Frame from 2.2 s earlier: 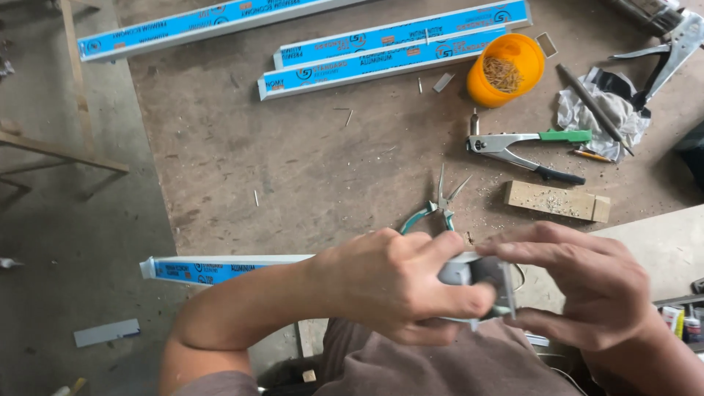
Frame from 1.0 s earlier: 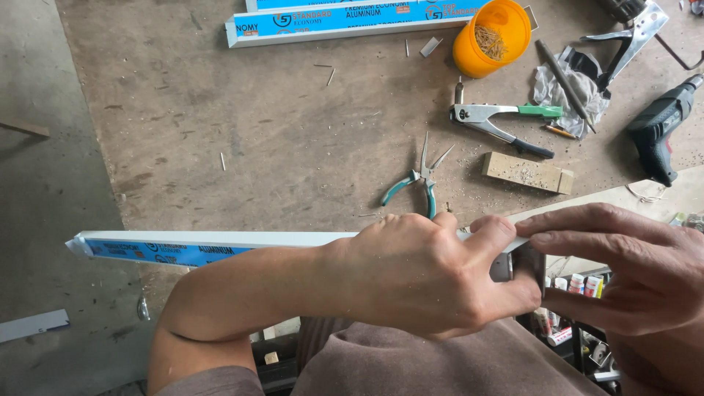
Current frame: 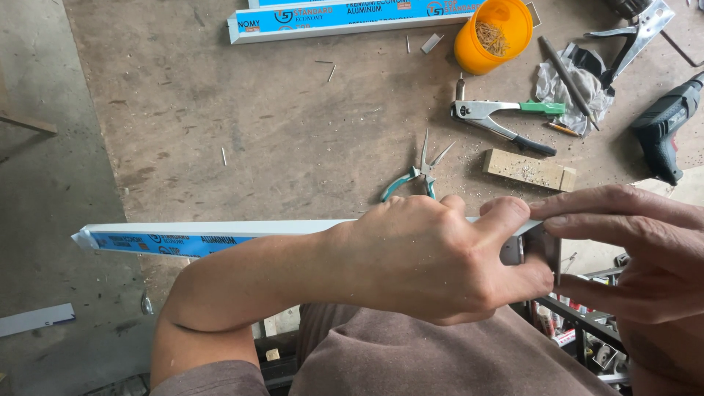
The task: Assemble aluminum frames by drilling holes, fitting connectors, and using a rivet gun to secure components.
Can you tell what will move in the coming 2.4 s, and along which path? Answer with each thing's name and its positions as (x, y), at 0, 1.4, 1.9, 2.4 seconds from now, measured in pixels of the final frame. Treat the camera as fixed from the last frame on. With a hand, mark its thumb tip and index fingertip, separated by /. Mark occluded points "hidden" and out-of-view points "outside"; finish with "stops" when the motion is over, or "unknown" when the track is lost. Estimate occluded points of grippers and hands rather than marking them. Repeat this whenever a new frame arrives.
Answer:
long aluminum tube with blue film and corner connector: (308, 228) (305, 224) (295, 237) (286, 266)
left hand: (500, 260)/(519, 261) (509, 277)/(537, 258) (492, 299)/(510, 273) (459, 304)/(488, 293)
right hand: (542, 284)/(552, 223) (551, 270)/(556, 211) (551, 299)/(557, 212) (548, 236)/(569, 153)

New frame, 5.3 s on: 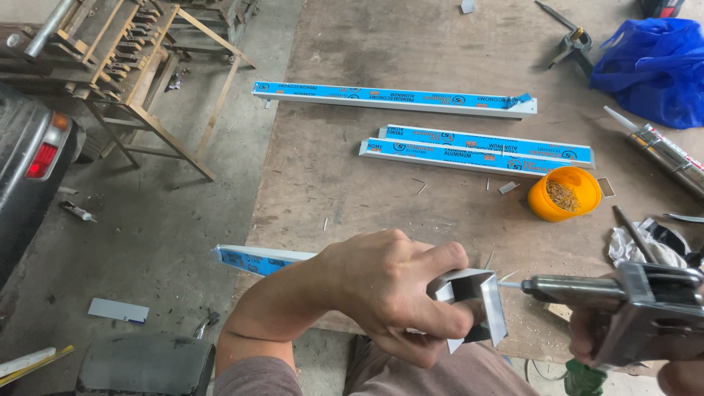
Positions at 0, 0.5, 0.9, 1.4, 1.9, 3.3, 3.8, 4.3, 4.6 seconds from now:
long aluminum tube with blue film and corner connector: (299, 257) (294, 253) (292, 253) (295, 248) (303, 242) hidden outside (190, 382) (183, 379)
rivet gun with green and black handles: hidden hidden hidden (639, 334) (631, 337) (367, 340) (379, 324) (390, 310) (395, 301)
left hand: (446, 324)/(454, 322) (444, 320)/(454, 317) (442, 319)/(448, 314) (497, 291)/(534, 267) (488, 292)/(523, 268) unknown

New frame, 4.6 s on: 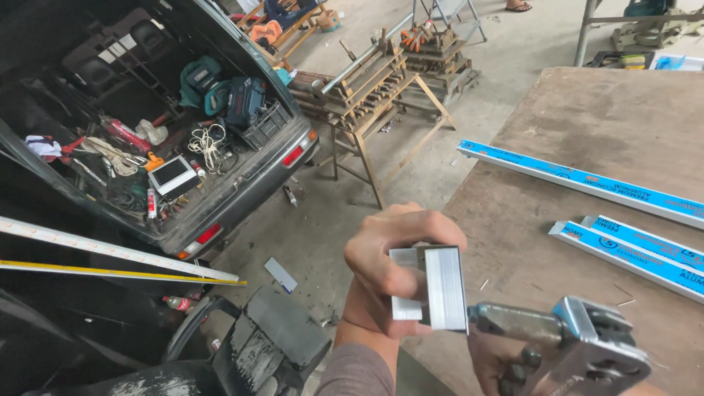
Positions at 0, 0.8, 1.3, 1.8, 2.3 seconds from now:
long aluminum tube with blue film and corner connector: (438, 284) (433, 285) (430, 297) (429, 262) (435, 268)
rivet gun with green and black handles: (577, 361) (565, 361) (561, 382) (552, 332) (542, 365)
left hand: (445, 307)/(410, 299) (427, 319)/(406, 300) (432, 318)/(403, 302) (427, 298)/(412, 283) (425, 305)/(417, 279)
right hand: (613, 374)/(585, 388) (703, 334)/(659, 346) outside (516, 391)/outside outside

